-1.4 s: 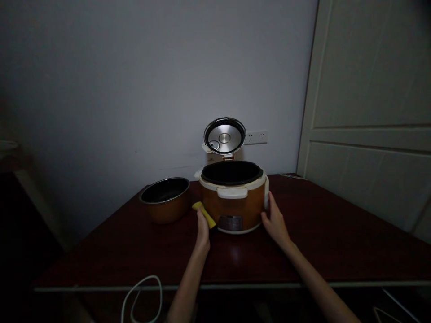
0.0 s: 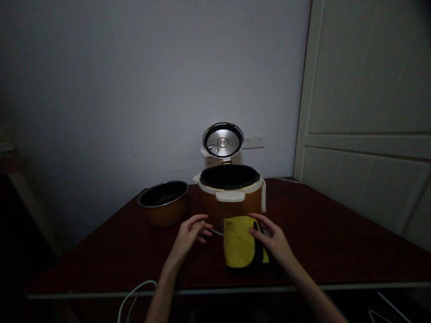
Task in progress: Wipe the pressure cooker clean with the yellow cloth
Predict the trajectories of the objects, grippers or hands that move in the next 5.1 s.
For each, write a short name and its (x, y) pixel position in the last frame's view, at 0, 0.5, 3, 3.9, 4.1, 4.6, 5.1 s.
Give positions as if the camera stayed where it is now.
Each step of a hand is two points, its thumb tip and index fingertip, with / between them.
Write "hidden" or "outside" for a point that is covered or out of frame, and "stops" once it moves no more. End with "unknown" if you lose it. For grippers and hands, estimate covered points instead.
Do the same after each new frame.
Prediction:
yellow cloth: (242, 241) (285, 233) (284, 237) stops
left hand: (205, 221)/(207, 217) (183, 193)/(186, 191) (202, 170)/(203, 171) unknown
right hand: (251, 229)/(249, 216) (291, 221)/(286, 215) (259, 174)/(260, 169) (263, 173)/(259, 169) (264, 173)/(260, 168) (267, 169)/(261, 172) (263, 167)/(257, 171)

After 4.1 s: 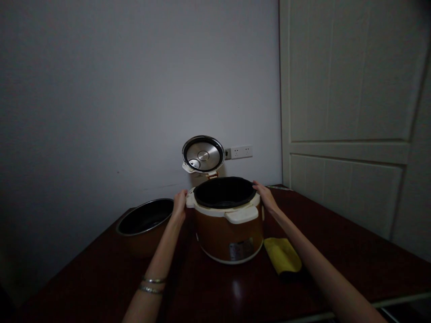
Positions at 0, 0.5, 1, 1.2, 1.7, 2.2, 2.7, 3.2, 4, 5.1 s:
orange and white pressure cooker: (227, 216) (226, 215) (225, 215) (226, 214) (226, 214) (225, 213) (225, 213) (221, 211) (225, 207) (228, 205)
left hand: (187, 192)/(189, 194) (194, 187)/(193, 191) (193, 185)/(197, 185) (190, 185)/(197, 184) (191, 185)/(196, 185) (192, 185)/(195, 186) (193, 186)/(194, 187) (189, 187)/(189, 188) (190, 189)/(191, 188) (192, 193)/(192, 191)
right hand: (254, 186)/(250, 180) (257, 182)/(252, 185) (253, 180)/(247, 184) (251, 180)/(247, 182) (251, 179)/(247, 182) (251, 179)/(247, 182) (250, 179)/(246, 182) (243, 178)/(240, 182) (241, 174)/(239, 177) (240, 178)/(238, 172)

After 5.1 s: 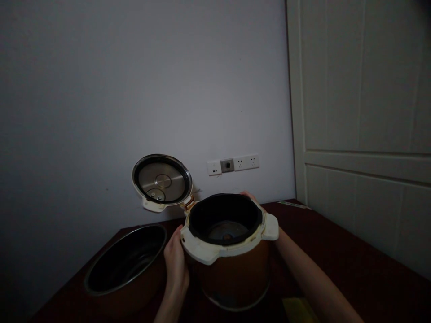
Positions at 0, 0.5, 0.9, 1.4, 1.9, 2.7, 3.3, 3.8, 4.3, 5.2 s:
yellow cloth: (300, 311) (300, 311) (300, 311) (300, 311) (300, 311) (300, 311) (300, 311) (300, 311) (300, 311) outside
orange and white pressure cooker: (229, 249) (230, 246) (231, 246) (229, 246) (229, 244) (227, 241) (225, 240) (227, 238) (227, 239) (224, 242)
left hand: (182, 230)/(183, 224) (184, 235)/(186, 228) (184, 238)/(186, 230) (174, 232)/(177, 225) (186, 228)/(189, 226) (191, 234)/(193, 225) (191, 236)/(192, 228) (194, 237)/(197, 227) (193, 236)/(197, 229) (189, 241)/(189, 233)
right hand: (245, 205)/(243, 195) (242, 201)/(239, 193) (241, 203)/(239, 193) (259, 192)/(253, 191) (262, 204)/(259, 204) (258, 204)/(256, 199) (252, 199)/(249, 196) (250, 198)/(247, 195) (259, 195)/(255, 194) outside/(286, 309)

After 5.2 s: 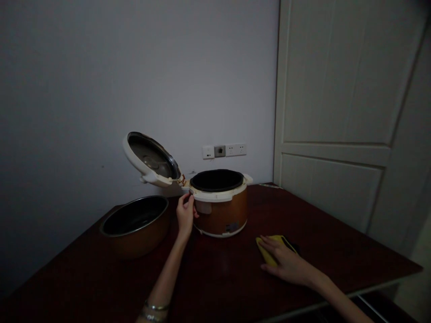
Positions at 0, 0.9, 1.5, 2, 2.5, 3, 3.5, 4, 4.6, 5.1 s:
yellow cloth: (273, 249) (246, 189) (245, 190) (247, 201) (238, 200) (234, 216) (225, 229) (222, 225) (215, 225) (217, 230)
left hand: (193, 195)/(191, 194) (183, 206)/(187, 207) (186, 206)/(191, 208) (198, 206)/(192, 197) (198, 206)/(192, 198) (199, 207)/(193, 198) (197, 206)/(192, 198) (197, 207)/(192, 198) (199, 227)/(199, 229) (217, 227)/(216, 226)
right hand: (263, 266)/(258, 241) (250, 190)/(250, 182) (247, 192)/(247, 184) (250, 203)/(250, 196) (232, 206)/(244, 193) (225, 225)/(234, 209) (229, 243)/(217, 239) (227, 238)/(212, 235) (221, 239)/(212, 236) (234, 235)/(226, 231)

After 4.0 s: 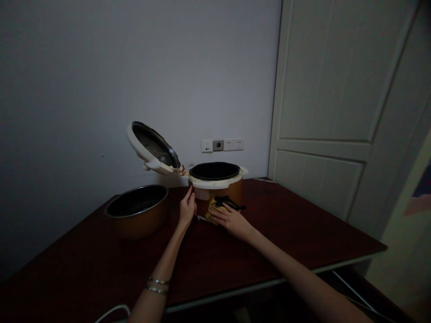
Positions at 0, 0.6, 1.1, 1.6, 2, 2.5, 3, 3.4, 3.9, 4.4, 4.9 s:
yellow cloth: (218, 210) (212, 210) (214, 215) (201, 205) (194, 198) (190, 187) (190, 195) (189, 191) (190, 189) (196, 198) (198, 203)
left hand: (196, 193)/(191, 186) (197, 211)/(197, 212) (213, 212)/(212, 212) unknown
right hand: (222, 221)/(208, 219) (216, 222)/(209, 219) (229, 218)/(222, 214) (238, 204)/(238, 196) (234, 207)/(240, 193) (234, 209)/(241, 193) unknown

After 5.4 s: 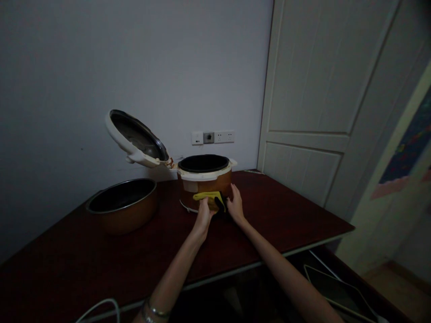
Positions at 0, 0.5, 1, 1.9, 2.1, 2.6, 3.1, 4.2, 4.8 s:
yellow cloth: (210, 199) (208, 204) (208, 205) (205, 189) (204, 202) (206, 199) (222, 183) (233, 181) (232, 184)
left hand: (206, 198)/(211, 195) (189, 197)/(192, 199) (184, 184)/(185, 187) (183, 190)/(185, 187) (182, 191)/(185, 188) (182, 192)/(184, 188) stops
right hand: (230, 198)/(232, 182) (210, 216)/(202, 211) (209, 216)/(203, 211) (210, 196)/(204, 190) (207, 211)/(202, 207) (210, 206)/(204, 202) (225, 188)/(221, 185) (233, 181)/(232, 179) (232, 186)/(229, 184)

